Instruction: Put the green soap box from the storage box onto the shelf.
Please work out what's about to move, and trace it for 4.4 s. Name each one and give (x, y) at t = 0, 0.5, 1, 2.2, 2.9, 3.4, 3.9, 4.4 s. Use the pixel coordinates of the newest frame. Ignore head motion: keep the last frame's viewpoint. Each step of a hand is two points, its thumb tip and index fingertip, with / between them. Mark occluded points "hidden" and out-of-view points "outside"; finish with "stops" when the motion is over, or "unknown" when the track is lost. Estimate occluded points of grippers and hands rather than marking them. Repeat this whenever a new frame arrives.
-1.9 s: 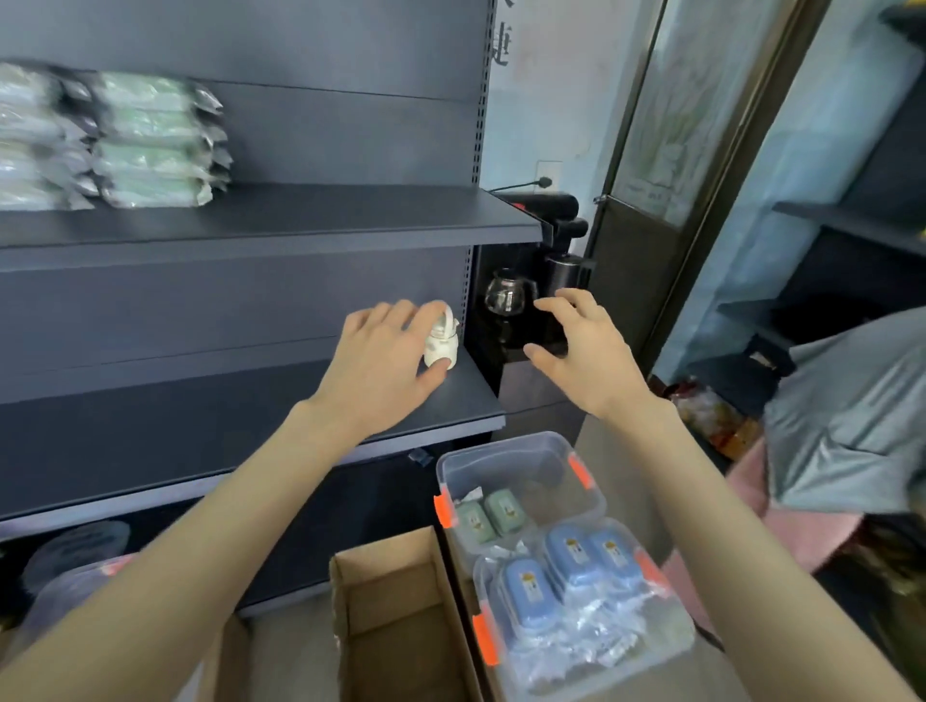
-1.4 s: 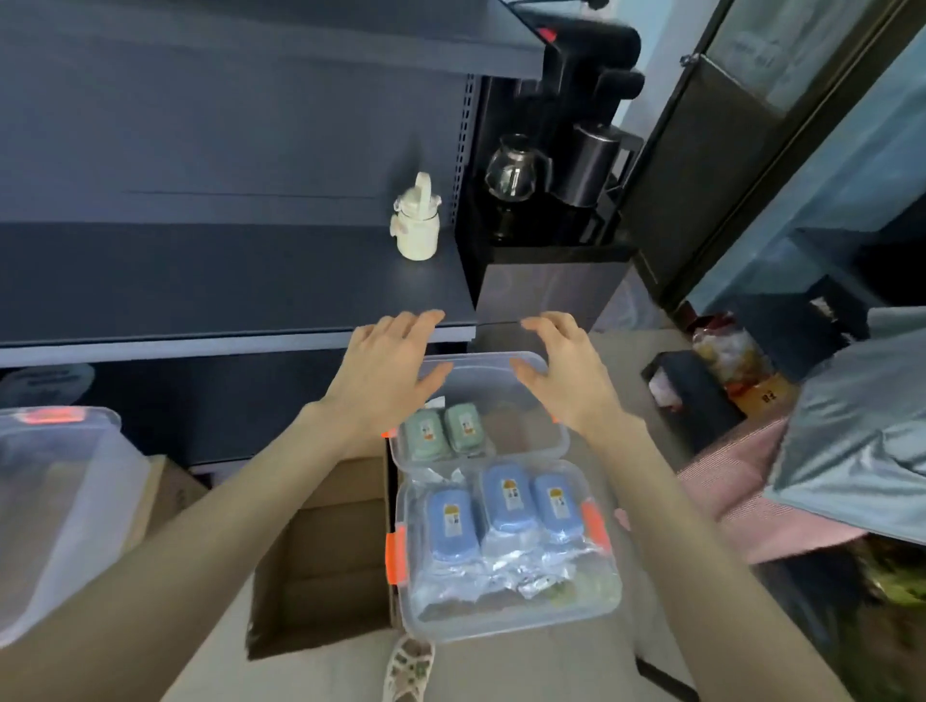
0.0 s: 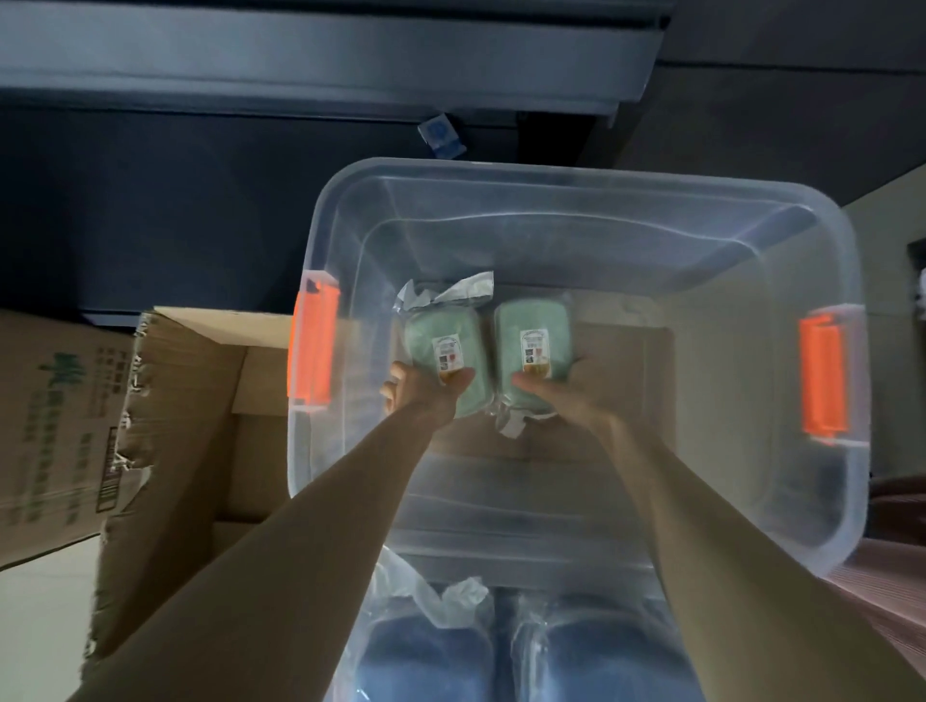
green soap box in plastic wrap: (534, 352) (590, 329) hidden hidden hidden hidden hidden hidden
left hand: (467, 365)/(399, 371) (478, 357)/(413, 355) unknown
right hand: (508, 373)/(538, 376) (574, 375)/(610, 366) unknown

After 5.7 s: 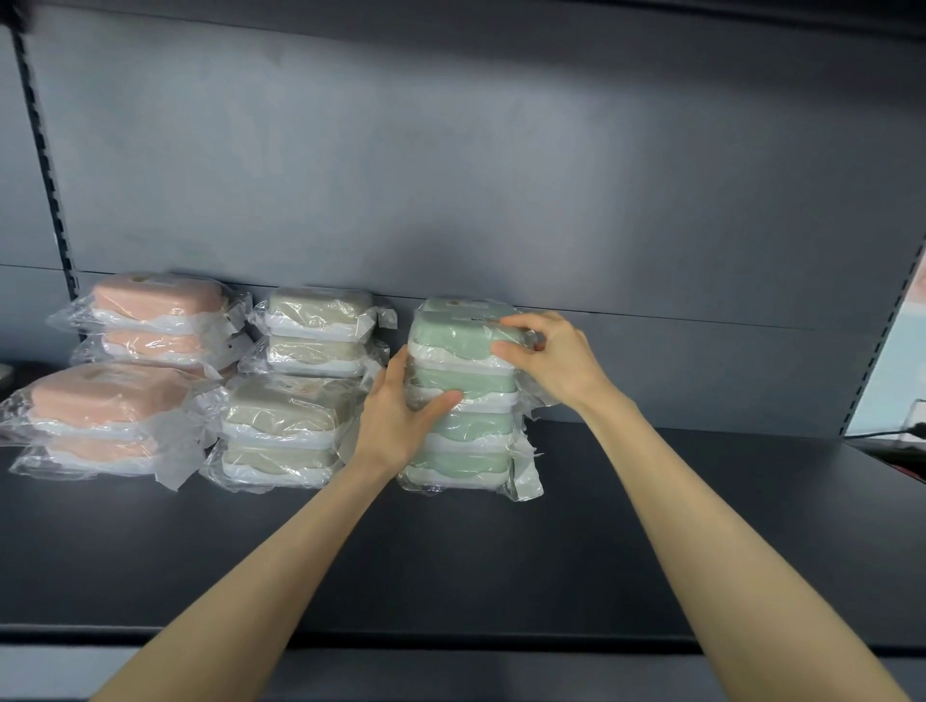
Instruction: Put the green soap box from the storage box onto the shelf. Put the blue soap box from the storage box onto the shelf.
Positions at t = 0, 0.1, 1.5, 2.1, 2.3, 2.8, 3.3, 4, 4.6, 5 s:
left hand: (461, 390)/(421, 345) (461, 393)/(421, 343) (450, 393)/(418, 365) (439, 379)/(402, 325) (443, 324)/(419, 251) (711, 440)/(657, 269) unknown
right hand: (491, 342)/(496, 317) (486, 346)/(495, 317) (485, 357)/(495, 316) (501, 350)/(513, 298) (541, 315)/(554, 260) (866, 441)/(881, 308) unknown

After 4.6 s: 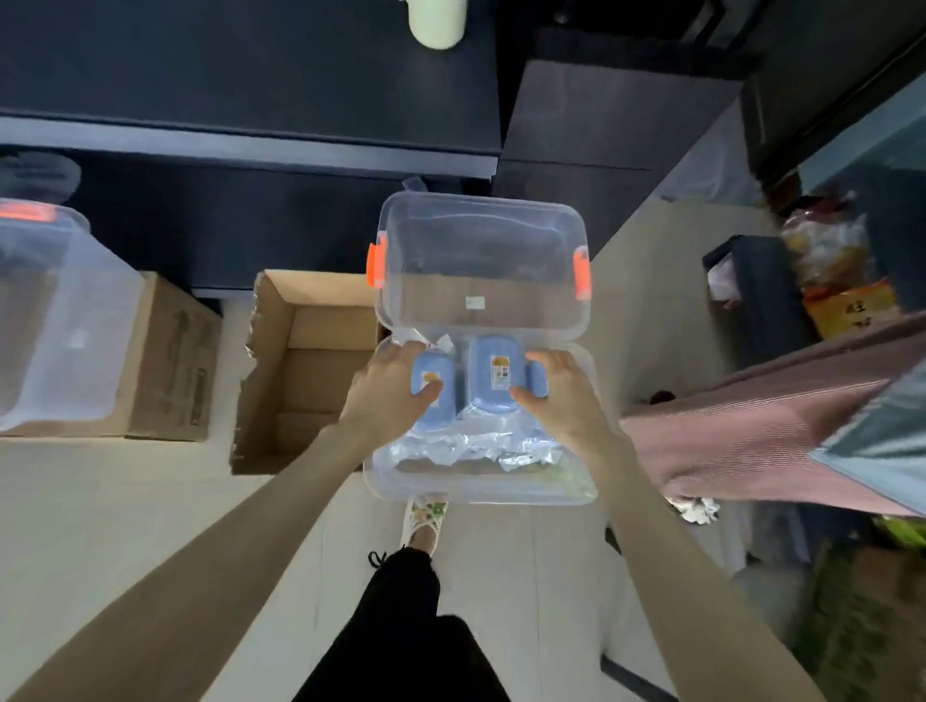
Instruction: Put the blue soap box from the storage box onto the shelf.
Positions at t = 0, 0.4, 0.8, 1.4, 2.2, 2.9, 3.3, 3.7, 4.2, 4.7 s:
blue soap box in plastic wrap: (435, 386) (435, 386) (430, 387) (392, 359) outside hidden hidden outside outside outside
blue soap box in plastic wrap: (495, 372) (495, 372) (494, 371) (474, 333) outside hidden hidden hidden outside outside
left hand: (438, 377)/(426, 347) (437, 376)/(395, 368) (436, 387)/(413, 404) (393, 354)/(370, 364) outside unknown
right hand: (513, 388)/(525, 356) (487, 366)/(518, 352) (483, 374)/(507, 372) (469, 338)/(491, 317) outside unknown

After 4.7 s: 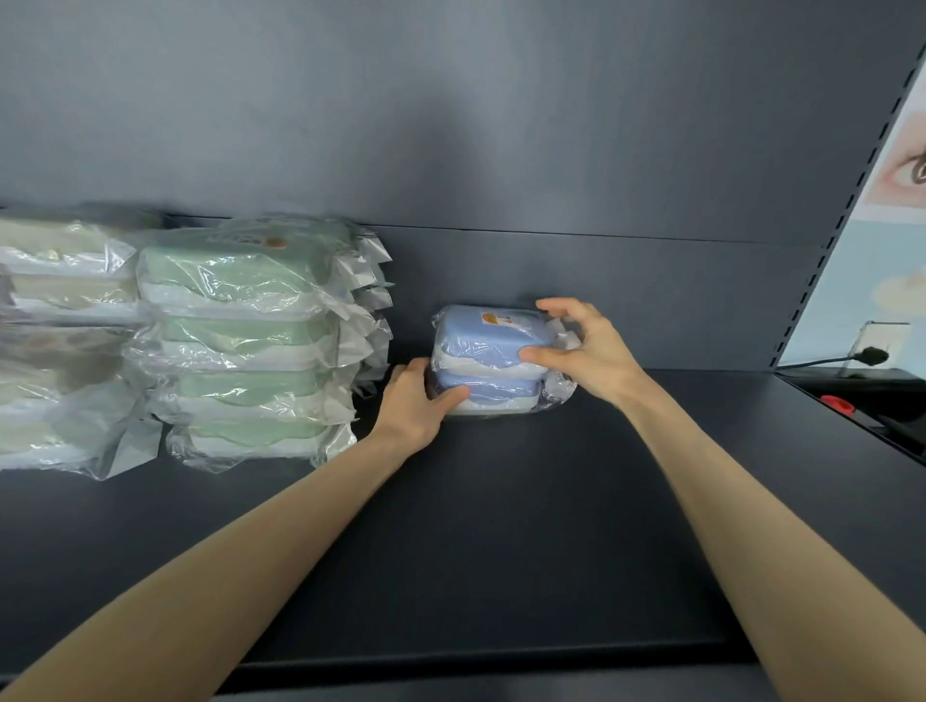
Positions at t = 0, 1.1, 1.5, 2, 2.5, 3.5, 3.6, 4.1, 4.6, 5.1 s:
left hand: (467, 387)/(439, 367) (454, 378)/(432, 364) (452, 378)/(428, 363) (453, 382)/(422, 366) (455, 412)/(418, 316) unknown
right hand: (519, 353)/(531, 308) (505, 345)/(507, 316) (503, 346)/(505, 318) (503, 345)/(508, 314) (555, 364)/(581, 276) unknown

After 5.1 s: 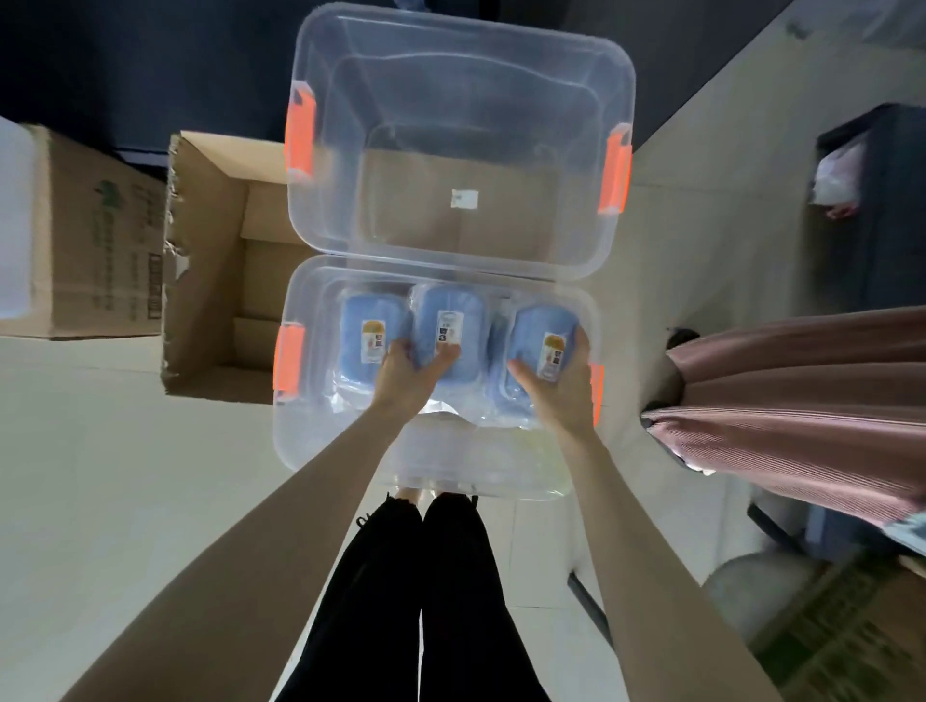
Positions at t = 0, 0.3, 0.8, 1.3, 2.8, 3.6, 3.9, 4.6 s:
blue soap box in plastic wrap: (450, 333) (453, 341) (354, 356) outside hidden hidden hidden hidden
blue soap box in plastic wrap: (540, 355) (539, 356) (481, 356) outside hidden hidden hidden hidden
left hand: (458, 345)/(428, 350) (454, 351)/(419, 368) (374, 394)/(314, 341) outside unknown
right hand: (507, 362)/(567, 332) (503, 362)/(580, 331) (425, 386)/(488, 339) outside unknown

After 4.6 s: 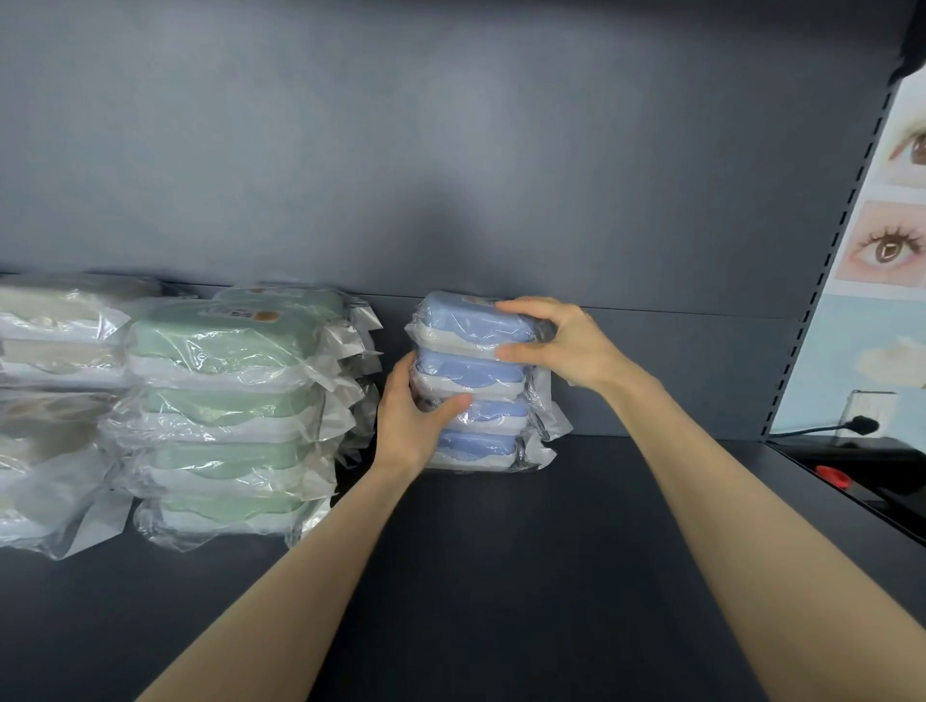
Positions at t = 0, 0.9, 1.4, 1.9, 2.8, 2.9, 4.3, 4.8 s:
blue soap box in plastic wrap: (470, 375) (472, 375) (475, 374) (471, 373) (468, 376) (469, 375) (480, 376) (493, 380)
left hand: (470, 396)/(431, 350) (473, 417)/(423, 351) (472, 410)/(433, 349) (456, 386)/(429, 364) (461, 410)/(426, 358) (459, 411)/(427, 356) (464, 394)/(438, 363) (469, 400)/(415, 359)
right hand: (494, 352)/(491, 306) (505, 374)/(499, 301) (503, 351)/(504, 299) (503, 343)/(499, 303) (492, 367)/(493, 305) (498, 367)/(497, 301) (501, 349)/(499, 306) (507, 350)/(512, 290)

